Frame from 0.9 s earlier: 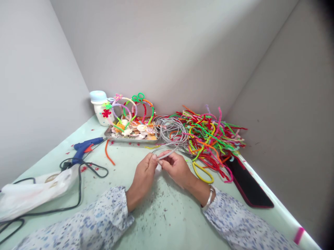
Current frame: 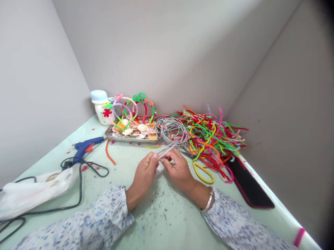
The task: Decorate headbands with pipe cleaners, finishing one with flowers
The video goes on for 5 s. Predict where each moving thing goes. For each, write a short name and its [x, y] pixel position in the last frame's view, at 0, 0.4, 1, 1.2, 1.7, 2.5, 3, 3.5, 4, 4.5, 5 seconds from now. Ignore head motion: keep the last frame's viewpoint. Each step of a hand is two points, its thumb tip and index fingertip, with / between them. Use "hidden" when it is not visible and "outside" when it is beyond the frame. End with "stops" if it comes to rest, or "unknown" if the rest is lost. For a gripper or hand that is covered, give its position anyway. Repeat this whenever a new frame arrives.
pale pink pipe cleaner: [164, 154] [164, 155] [166, 155] [166, 155] [168, 156] [167, 152] [166, 152] [165, 148] [164, 145] [166, 145] [169, 144]
left hand: [158, 155]/[157, 166] [158, 155]/[157, 167] [160, 156]/[160, 168] [162, 157]/[162, 169] [165, 157]/[165, 170] [164, 158]/[166, 166] [164, 160]/[166, 164] [164, 160]/[165, 163] [163, 159]/[163, 159] stops
right hand: [162, 158]/[162, 161] [163, 161]/[164, 164] [164, 159]/[162, 163] [166, 155]/[165, 166] [167, 153]/[166, 165] [167, 154]/[167, 160] [167, 154]/[167, 160] [168, 153]/[167, 160] [172, 149]/[168, 159] stops

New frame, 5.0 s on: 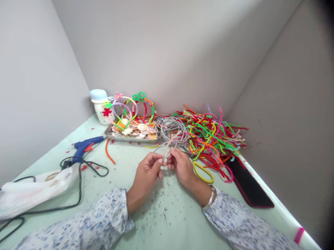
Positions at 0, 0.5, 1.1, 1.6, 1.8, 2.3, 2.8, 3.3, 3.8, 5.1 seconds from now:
pale pink pipe cleaner: [169, 144] [171, 146] [169, 147] [177, 153] [179, 155] [179, 157] [180, 158] [181, 161] [181, 161] [168, 166]
left hand: [164, 159]/[164, 159] [165, 159]/[166, 162] [163, 157]/[163, 168] [164, 158]/[162, 169] [165, 158]/[163, 168] [164, 159]/[163, 169] [164, 160]/[164, 168] [164, 161]/[165, 169] [164, 160]/[163, 166] [158, 154]/[160, 155]
right hand: [172, 148]/[169, 159] [172, 148]/[169, 159] [169, 151]/[168, 162] [169, 151]/[168, 162] [169, 150]/[168, 162] [169, 150]/[169, 162] [170, 149]/[167, 161] [169, 150]/[168, 164] [169, 150]/[168, 163] [161, 158]/[161, 157]

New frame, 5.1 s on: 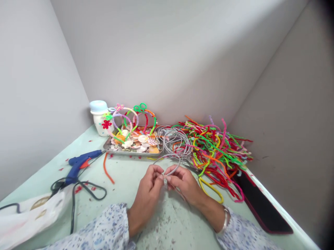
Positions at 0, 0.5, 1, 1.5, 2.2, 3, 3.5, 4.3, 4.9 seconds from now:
pale pink pipe cleaner: [175, 187] [169, 173] [170, 172] [171, 170] [172, 168] [175, 168] [174, 168] [164, 164] [167, 163]
thin grey headband: [169, 156] [169, 156] [170, 158] [172, 159] [173, 160] [175, 164] [175, 163] [170, 162] [169, 162]
left hand: [163, 173]/[165, 174] [163, 173]/[164, 174] [163, 171]/[163, 173] [163, 171]/[163, 172] [165, 171]/[163, 185] [166, 172]/[163, 187] [166, 174]/[164, 190] [170, 177]/[172, 188] [169, 178]/[170, 189]
right hand: [166, 177]/[166, 175] [166, 177]/[165, 177] [166, 176]/[166, 178] [167, 175]/[166, 176] [168, 175]/[168, 178] [171, 175]/[169, 178] [172, 178]/[172, 184] [174, 173]/[172, 182] [174, 172]/[173, 179]

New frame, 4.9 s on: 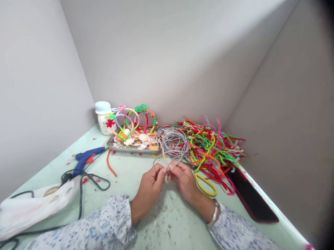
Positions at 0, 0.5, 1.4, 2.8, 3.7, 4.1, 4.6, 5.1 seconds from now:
pale pink pipe cleaner: [164, 157] [165, 155] [164, 156] [167, 167] [167, 165] [171, 169] [181, 179] [181, 179]
thin grey headband: [167, 156] [166, 156] [165, 155] [165, 153] [164, 152] stops

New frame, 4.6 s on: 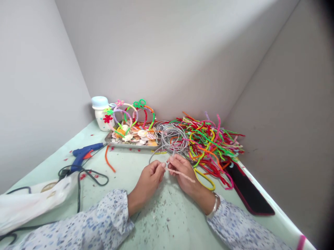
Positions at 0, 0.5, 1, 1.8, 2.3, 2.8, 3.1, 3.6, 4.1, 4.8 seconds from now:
pale pink pipe cleaner: [180, 174] [180, 174] [180, 176] [180, 177] [176, 177] [175, 179] [176, 178] [168, 160] [168, 160] [170, 157]
thin grey headband: [162, 146] [162, 146] [162, 146] [162, 146] [162, 146] [162, 147] [163, 146] [164, 146] [165, 146] [169, 152]
right hand: [170, 157]/[170, 164] [170, 157]/[170, 164] [170, 157]/[170, 164] [170, 157]/[170, 164] [170, 157]/[170, 164] [170, 158]/[170, 164] [172, 157]/[171, 163] [166, 165]/[164, 166] stops

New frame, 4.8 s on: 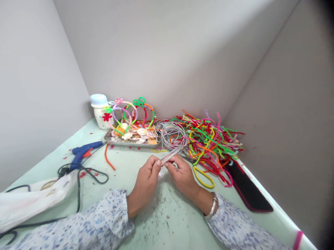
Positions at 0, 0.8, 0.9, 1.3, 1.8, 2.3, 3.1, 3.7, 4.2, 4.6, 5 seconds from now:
pale pink pipe cleaner: [170, 156] [170, 154] [169, 154] [163, 155] [162, 152] stops
left hand: [161, 161]/[161, 169] [160, 162]/[162, 167] [160, 162]/[162, 167] [162, 163]/[163, 168] [164, 164]/[165, 169] stops
right hand: [166, 163]/[163, 164] [170, 163]/[170, 168] [169, 164]/[169, 170] [168, 162]/[169, 170] [168, 162]/[169, 169] [170, 160]/[170, 168] [170, 159]/[170, 167] [170, 158]/[168, 164] [169, 159]/[168, 164] [171, 157]/[168, 163] [172, 156]/[169, 161]

